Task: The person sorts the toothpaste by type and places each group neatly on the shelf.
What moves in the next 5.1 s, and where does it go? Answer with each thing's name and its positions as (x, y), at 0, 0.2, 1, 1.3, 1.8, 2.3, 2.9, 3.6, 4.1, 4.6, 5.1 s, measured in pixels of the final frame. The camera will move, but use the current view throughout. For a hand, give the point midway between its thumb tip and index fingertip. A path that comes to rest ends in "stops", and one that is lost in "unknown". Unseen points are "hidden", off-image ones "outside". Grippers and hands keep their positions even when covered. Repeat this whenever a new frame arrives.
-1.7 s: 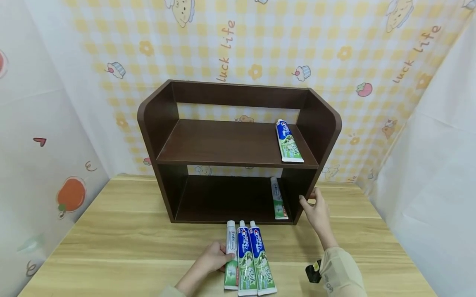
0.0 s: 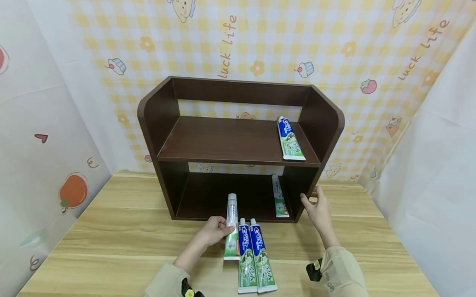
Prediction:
silver and green toothpaste tube: (232, 228) (232, 224) (235, 209) (236, 203) (239, 198) stops
left hand: (230, 231) (230, 227) (232, 212) (234, 206) (236, 198) (235, 196) (235, 196) (236, 197) (235, 198) (233, 194) (229, 197)

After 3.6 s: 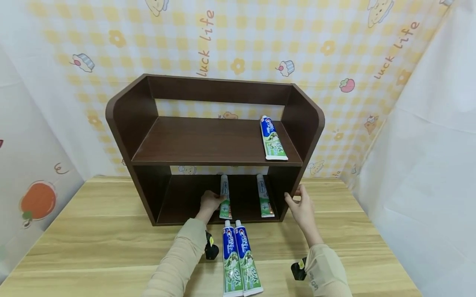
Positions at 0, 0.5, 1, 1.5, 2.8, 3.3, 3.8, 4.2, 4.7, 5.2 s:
left hand: (220, 199) (219, 200) (217, 196) (212, 199) (211, 222) (215, 232) (219, 241) (222, 245) (227, 251) (229, 258)

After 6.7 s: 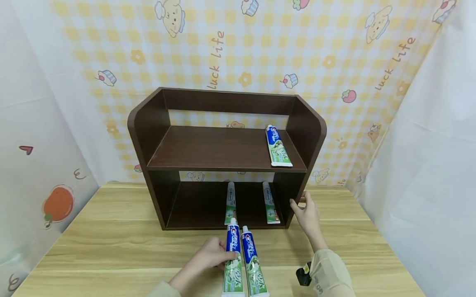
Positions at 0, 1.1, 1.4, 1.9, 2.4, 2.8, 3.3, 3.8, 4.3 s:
blue and green Crest toothpaste tube: (233, 258) (229, 244) (229, 240) (227, 235) (229, 224) (229, 216) (229, 205) (225, 185) (224, 164)
left hand: (231, 259) (227, 242) (227, 237) (226, 231) (226, 222) (227, 212) (226, 202) (222, 182) (220, 162)

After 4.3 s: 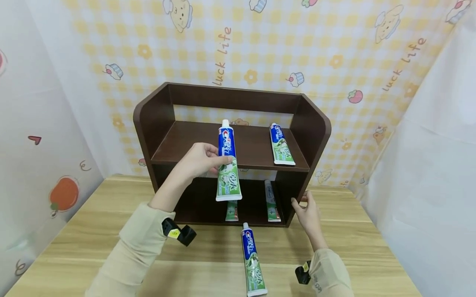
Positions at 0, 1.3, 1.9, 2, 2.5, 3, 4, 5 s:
blue and green Crest toothpaste tube: (228, 161) (231, 139) (234, 140) stops
left hand: (224, 158) (226, 134) (229, 135) (228, 135) (229, 137) (227, 129) (217, 136) (226, 195)

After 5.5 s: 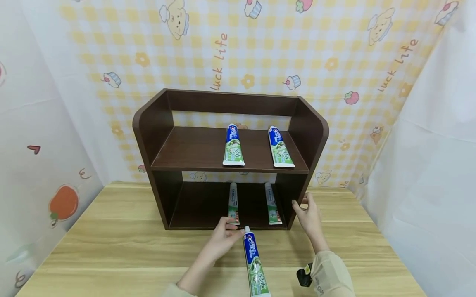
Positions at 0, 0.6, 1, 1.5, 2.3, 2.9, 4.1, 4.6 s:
blue and green Crest toothpaste tube: (254, 262) (254, 262) (254, 263) (255, 263) (257, 264) (256, 265) (237, 242) (232, 234)
left hand: (237, 227) (244, 245) (248, 252) (250, 258) (255, 266) (256, 266) (234, 244) (230, 239)

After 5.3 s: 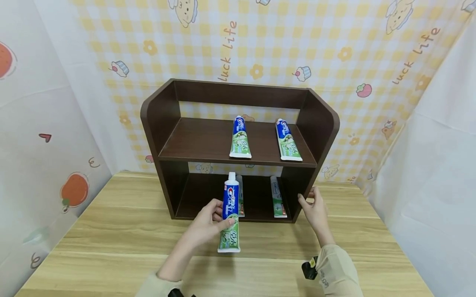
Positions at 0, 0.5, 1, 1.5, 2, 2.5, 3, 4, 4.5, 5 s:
blue and green Crest toothpaste tube: (231, 214) (220, 198) (214, 181) (212, 174) (213, 168) (209, 161) (201, 147) (193, 131) (191, 135) (191, 136)
left hand: (228, 217) (218, 199) (210, 182) (209, 173) (207, 168) (204, 159) (196, 143) (187, 130) stops

